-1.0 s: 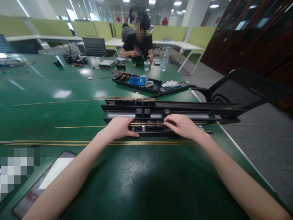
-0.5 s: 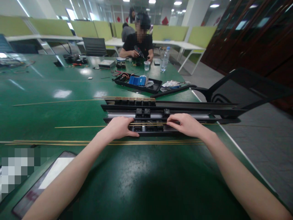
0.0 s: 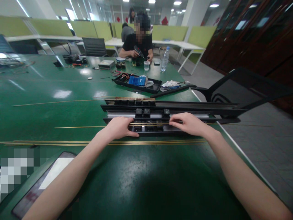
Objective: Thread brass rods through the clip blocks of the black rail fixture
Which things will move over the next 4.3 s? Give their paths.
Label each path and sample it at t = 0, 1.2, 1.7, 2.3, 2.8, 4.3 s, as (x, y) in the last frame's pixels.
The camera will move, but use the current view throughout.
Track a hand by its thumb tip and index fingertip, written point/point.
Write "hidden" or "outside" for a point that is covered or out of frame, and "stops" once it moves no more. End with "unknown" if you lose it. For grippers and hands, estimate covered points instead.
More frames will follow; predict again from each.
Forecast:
right hand: (171, 123)/(172, 125) (181, 123)/(182, 126) (190, 122)/(193, 126) (165, 123)/(166, 128) (168, 124)/(171, 129) (169, 125)/(169, 127)

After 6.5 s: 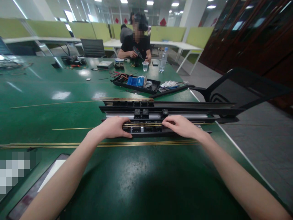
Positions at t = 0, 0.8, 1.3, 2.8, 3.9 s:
right hand: (164, 123)/(164, 127) (162, 123)/(165, 129) (163, 123)/(168, 129) (170, 124)/(175, 131) (181, 124)/(186, 131)

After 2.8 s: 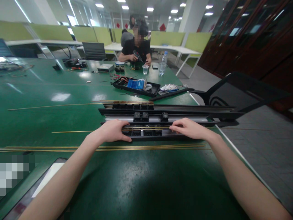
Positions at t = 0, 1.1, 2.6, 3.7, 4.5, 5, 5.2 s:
right hand: (170, 128)/(175, 134) (181, 128)/(186, 135) (162, 128)/(164, 133) (166, 128)/(171, 134) (169, 128)/(175, 135) (172, 128)/(179, 135) (174, 128)/(180, 134)

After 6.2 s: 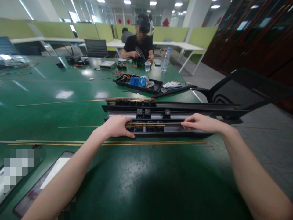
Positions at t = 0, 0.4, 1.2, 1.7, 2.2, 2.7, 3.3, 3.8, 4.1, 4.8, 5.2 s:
right hand: (181, 124)/(189, 131) (182, 125)/(190, 131) (186, 126)/(192, 130) (187, 125)/(194, 131) (188, 125)/(197, 131) (189, 125)/(198, 130) (191, 123)/(199, 129) (168, 121)/(170, 125) (162, 123)/(164, 127) (165, 123)/(165, 127) (167, 123)/(167, 127)

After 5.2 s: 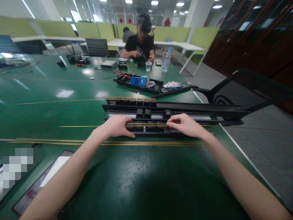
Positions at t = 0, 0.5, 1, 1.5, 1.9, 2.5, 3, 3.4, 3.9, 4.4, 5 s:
right hand: (167, 124)/(167, 127) (169, 124)/(169, 127) (170, 124)/(170, 127) (171, 124)/(171, 127) (172, 124)/(172, 127) (174, 124)/(174, 127) (177, 124)/(176, 126) (172, 125)/(172, 127) (167, 126)/(168, 128) (164, 126)/(165, 128) (165, 124)/(165, 127)

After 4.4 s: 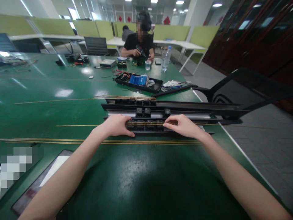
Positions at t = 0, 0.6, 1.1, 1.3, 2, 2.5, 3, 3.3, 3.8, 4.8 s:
right hand: (164, 125)/(165, 127) (165, 123)/(165, 126) (166, 123)/(165, 126) (166, 123)/(166, 126) (167, 123)/(166, 126) (167, 123)/(166, 126) (168, 123)/(167, 126) (168, 123)/(168, 126) (169, 123)/(169, 126) (176, 120)/(176, 123)

